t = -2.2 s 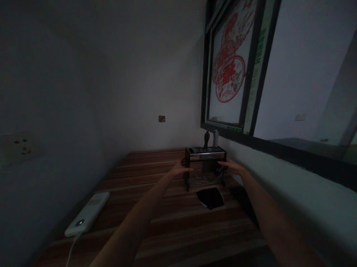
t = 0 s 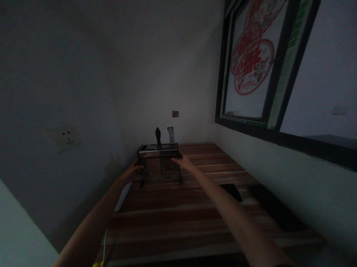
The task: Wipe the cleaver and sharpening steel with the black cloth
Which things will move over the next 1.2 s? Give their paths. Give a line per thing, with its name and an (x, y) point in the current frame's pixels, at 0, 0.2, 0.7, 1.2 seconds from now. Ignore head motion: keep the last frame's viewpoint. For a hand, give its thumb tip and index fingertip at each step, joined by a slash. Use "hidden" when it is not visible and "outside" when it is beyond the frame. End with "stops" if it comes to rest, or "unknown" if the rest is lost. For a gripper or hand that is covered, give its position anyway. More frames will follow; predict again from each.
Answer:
black cloth with white edge: (232, 192) (232, 192) (232, 192) (229, 200)
left hand: (145, 166)/(144, 160) (142, 166)/(139, 158) (205, 189)/(211, 184) (220, 196)/(219, 189)
right hand: (171, 160)/(172, 151) (179, 164)/(180, 154) (230, 182)/(227, 179) (228, 191)/(225, 188)

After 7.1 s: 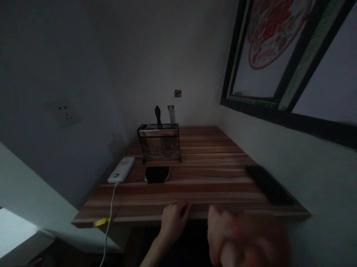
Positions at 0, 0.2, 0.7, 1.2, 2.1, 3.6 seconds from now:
left hand: (188, 205)/(188, 213) (187, 203)/(189, 208) (190, 200)/(191, 203) (190, 201)/(192, 203) (189, 201)/(192, 204) (136, 143)/(136, 141)
right hand: (209, 207)/(193, 215) (191, 188)/(190, 203) (190, 187)/(187, 192) (189, 191)/(186, 197) (188, 193)/(188, 202) (197, 151)/(196, 152)

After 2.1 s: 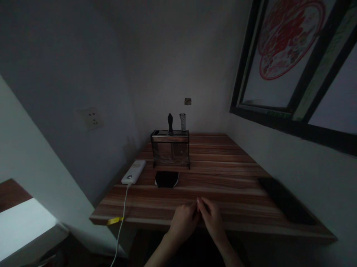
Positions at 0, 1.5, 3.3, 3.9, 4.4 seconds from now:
black and steel knife rack with cleaver: (171, 149) (171, 149) (180, 146) (203, 149) (204, 152)
sharpening steel with black handle: (171, 131) (171, 131) (181, 128) (203, 129) (205, 133)
left hand: (199, 208)/(201, 212) (149, 147)/(148, 145) (162, 139)/(165, 138) (184, 144)/(184, 139) (185, 147)/(185, 141)
right hand: (198, 199)/(198, 209) (208, 158)/(206, 158) (199, 140)/(196, 136) (223, 141)/(219, 139) (224, 146)/(221, 143)

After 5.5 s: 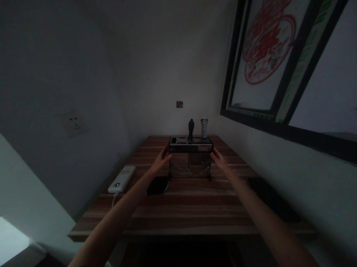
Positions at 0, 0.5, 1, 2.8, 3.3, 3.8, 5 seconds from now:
black cloth with white edge: (158, 185) (158, 185) (158, 192) (192, 191) (192, 190) (192, 191) (185, 182)
sharpening steel with black handle: (191, 137) (190, 138) (190, 138) hidden (192, 138) (192, 115) (210, 148)
left hand: (171, 155)/(170, 145) (158, 181)/(159, 175) (160, 191)/(165, 182) (191, 187)/(190, 183) (192, 187)/(190, 184) (192, 188)/(190, 184) (183, 180)/(185, 174)
right hand: (210, 153)/(209, 146) (198, 176)/(196, 178) (184, 192)/(182, 193) unknown

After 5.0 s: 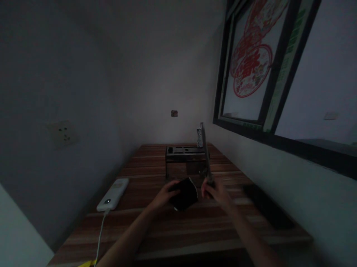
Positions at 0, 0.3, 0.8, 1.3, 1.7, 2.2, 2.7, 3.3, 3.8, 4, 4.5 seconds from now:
black cloth with white edge: (184, 194) (179, 189) (178, 181) (182, 184) (184, 186) (182, 185) (181, 184) (180, 184) (177, 176) (167, 164) (163, 157)
sharpening steel with black handle: (206, 157) (192, 168) (175, 184) (176, 180) (178, 178) (171, 179) (171, 179) (170, 179) (174, 177) stops
left hand: (180, 191)/(182, 185) (177, 185)/(175, 181) (172, 180)/(170, 176) (177, 185)/(180, 184) (184, 198)/(181, 180) (183, 190)/(181, 182) (184, 191)/(180, 182) (185, 190)/(181, 184) (179, 181)/(176, 174) (169, 166)/(166, 162) (164, 157)/(164, 159)
right hand: (202, 183)/(204, 187) (193, 188)/(195, 193) (188, 198)/(187, 198) unknown

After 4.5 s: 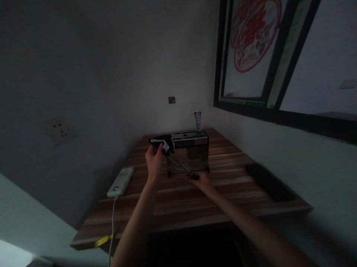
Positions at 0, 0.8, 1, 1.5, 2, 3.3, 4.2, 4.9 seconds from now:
black cloth with white edge: (162, 144) (190, 167) (189, 168) (185, 168) (168, 156) (189, 167) (184, 167) (161, 149)
left hand: (163, 144)/(163, 146) (194, 172)/(191, 166) (193, 173)/(190, 166) (188, 171)/(185, 165) (171, 156)/(169, 152) (192, 172)/(188, 165) (186, 170)/(184, 165) (164, 149)/(161, 146)
right hand: (186, 178)/(187, 177) (190, 180)/(191, 183) (191, 180)/(189, 182) (191, 181)/(187, 180) (186, 179)/(186, 180) (190, 180)/(187, 179) (189, 179)/(184, 178) (185, 179)/(185, 181)

